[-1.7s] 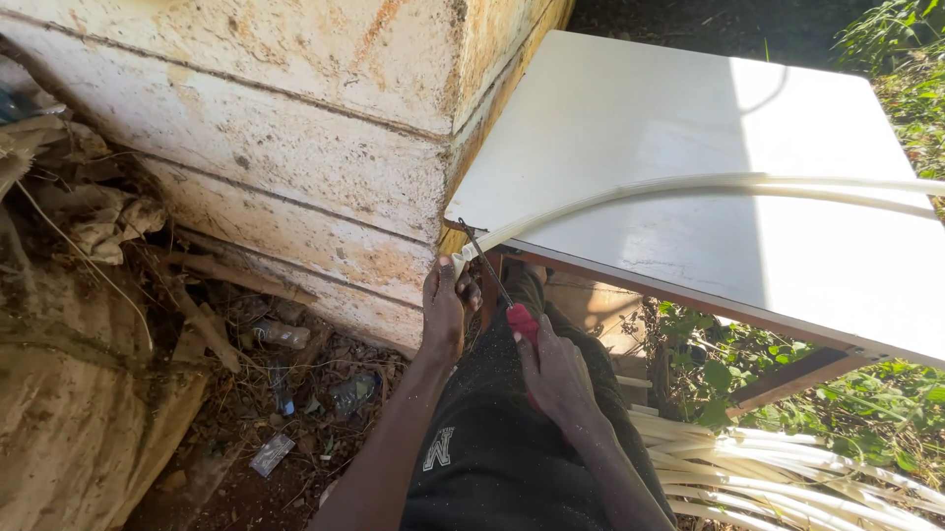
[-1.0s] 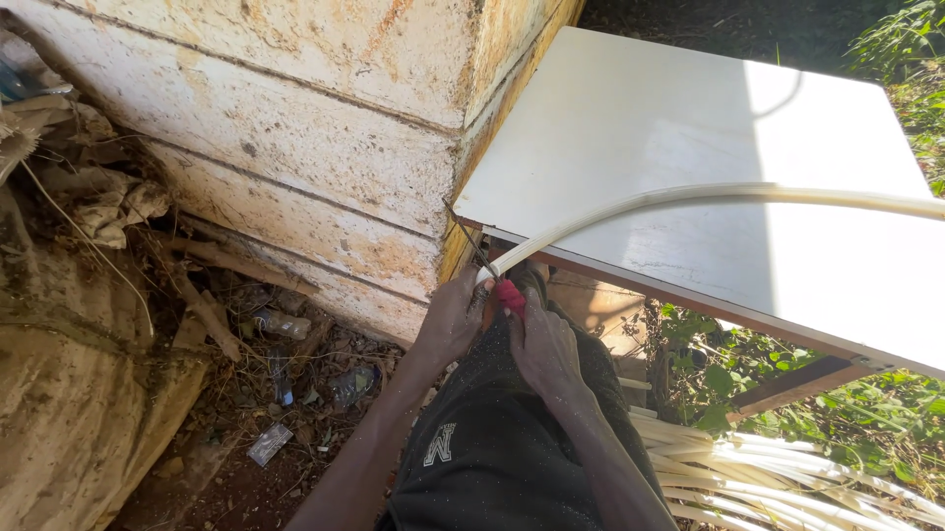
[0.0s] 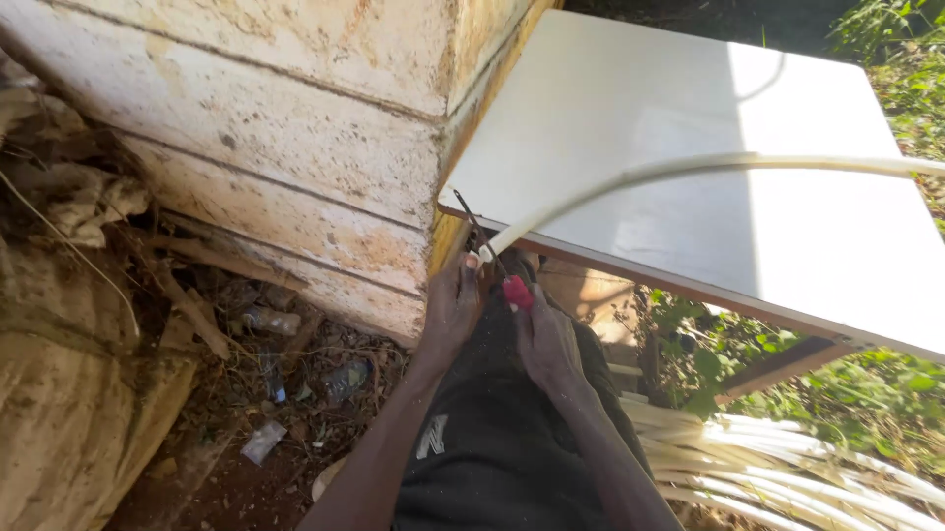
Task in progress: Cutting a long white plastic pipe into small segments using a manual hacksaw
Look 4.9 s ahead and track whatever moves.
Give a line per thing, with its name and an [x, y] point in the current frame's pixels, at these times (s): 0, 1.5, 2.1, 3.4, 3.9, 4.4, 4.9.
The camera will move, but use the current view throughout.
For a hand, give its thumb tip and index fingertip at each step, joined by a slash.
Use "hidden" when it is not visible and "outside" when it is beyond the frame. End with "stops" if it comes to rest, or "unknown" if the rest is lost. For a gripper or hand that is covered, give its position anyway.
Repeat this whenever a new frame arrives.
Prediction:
hacksaw blade with red cloth handle: [512, 286] [594, 331] [588, 159] [592, 181] [597, 185] [596, 186] [581, 233]
long curved white plastic pipe: [716, 162] [802, 165] [800, 181] [765, 205] [765, 217] [761, 217] [765, 224]
left hand: [467, 254]/[483, 287] [567, 202]/[563, 184] [548, 190]/[543, 177] [549, 211]/[546, 184] stops
right hand: [516, 307]/[525, 287] [585, 346]/[574, 341] [577, 175]/[593, 163] [597, 204]/[604, 199] [602, 209]/[609, 207] [600, 208]/[606, 208] [584, 254]/[591, 270]

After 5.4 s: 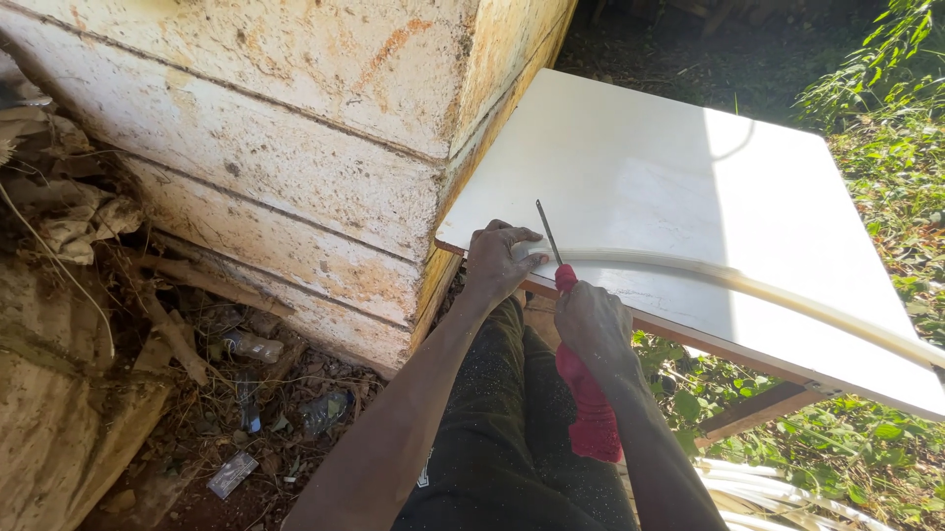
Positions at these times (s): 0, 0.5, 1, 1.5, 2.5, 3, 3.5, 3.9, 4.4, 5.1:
long curved white plastic pipe: [735, 280] [740, 284] [749, 287] [747, 286] [746, 289] [754, 279] [758, 288] [760, 286] [755, 287] [763, 293]
right hand: [563, 297]/[572, 313] [564, 295]/[570, 314] [561, 289]/[563, 312] [561, 304]/[567, 321] [572, 318]/[579, 327] [570, 314]/[579, 325] [557, 279]/[562, 290] [558, 281]/[564, 290] [568, 312]/[578, 318] [563, 297]/[570, 300]

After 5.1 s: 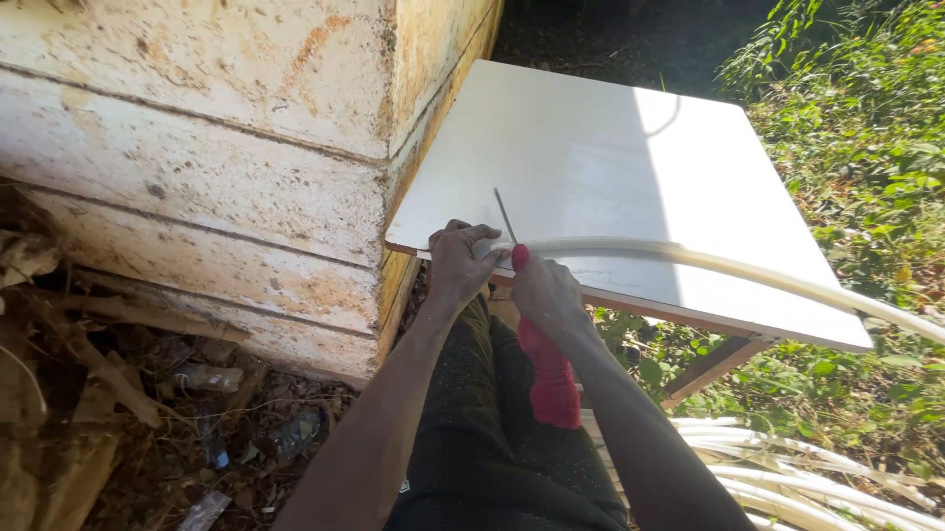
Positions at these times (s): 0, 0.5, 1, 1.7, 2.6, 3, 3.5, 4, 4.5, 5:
hacksaw blade with red cloth handle: [520, 255] [535, 286] [549, 301] [528, 300] [552, 295] [516, 288] [518, 266] [537, 298] [525, 285] [539, 312]
long curved white plastic pipe: [701, 260] [703, 263] [747, 252] [747, 252] [716, 232] [688, 258] [696, 255] [707, 286] [734, 247] [707, 277]
short white pipe segment: hidden hidden [468, 246] outside hidden hidden hidden hidden hidden hidden
left hand: [505, 251]/[501, 232] [507, 252]/[504, 232] [482, 251]/[483, 238] outside/[925, 474] [511, 252]/[508, 236] [490, 245]/[485, 242] [502, 253]/[499, 249] stops
right hand: [519, 286]/[527, 288] [535, 307]/[537, 323] [550, 316]/[559, 334] [519, 325]/[519, 332] [552, 318]/[559, 333] [516, 312]/[528, 327] [517, 292]/[527, 304] [538, 324]/[548, 334] [517, 308]/[529, 321] [539, 339]/[547, 352]

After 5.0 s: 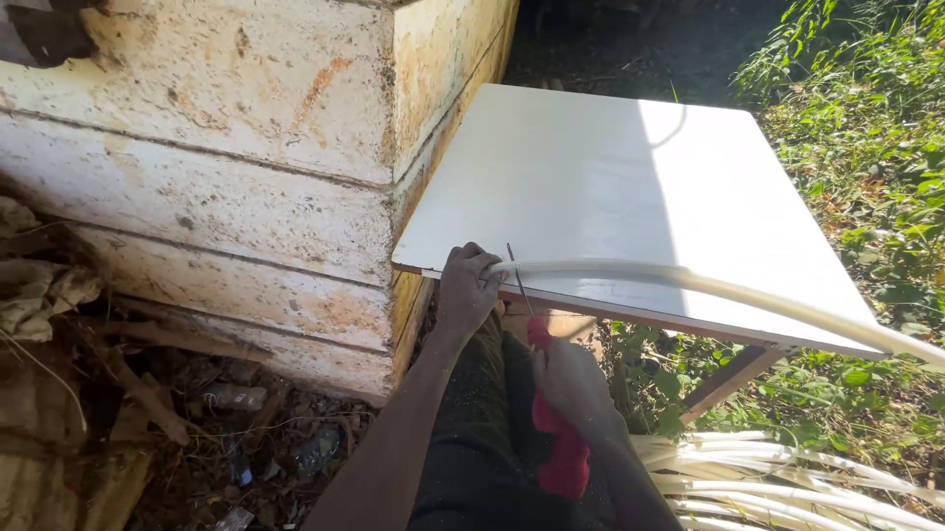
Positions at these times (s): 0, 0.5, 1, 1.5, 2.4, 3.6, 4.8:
hacksaw blade with red cloth handle: [537, 326] [536, 338] [532, 346] [541, 337] [514, 316] [475, 321] [500, 306]
long curved white plastic pipe: [709, 286] [727, 249] [686, 248] [689, 243] [678, 251] [649, 244] [576, 170]
left hand: [504, 270]/[500, 265] [498, 285]/[481, 284] [484, 275]/[491, 291] [493, 266]/[489, 293] [466, 266]/[471, 280] [422, 243]/[423, 282] [419, 269]/[447, 274]
right hand: [537, 354]/[547, 367] [539, 360]/[547, 371] [536, 368]/[550, 383] [542, 351]/[548, 367] [516, 340]/[529, 344] [476, 345]/[489, 364] [493, 326]/[506, 340]

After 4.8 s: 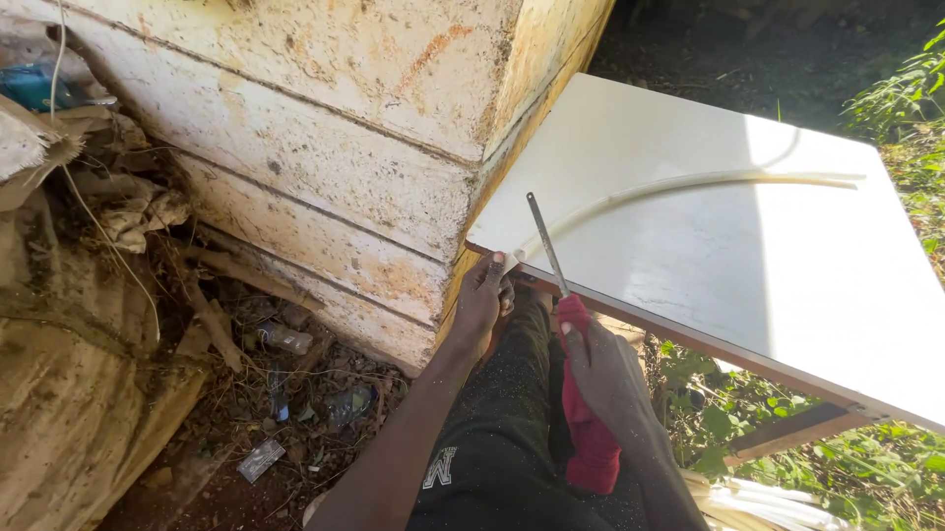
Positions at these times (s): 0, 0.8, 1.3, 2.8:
hacksaw blade with red cloth handle: [571, 308] [539, 321] [554, 317] [525, 311]
long curved white plastic pipe: [679, 181] [714, 215] [721, 234] [725, 241]
left hand: [496, 255]/[522, 265] [486, 240]/[503, 261] [486, 256]/[499, 280] [495, 249]/[496, 259]
right hand: [562, 327]/[570, 343] [545, 343]/[552, 348] [558, 339]/[563, 362] [527, 335]/[537, 331]

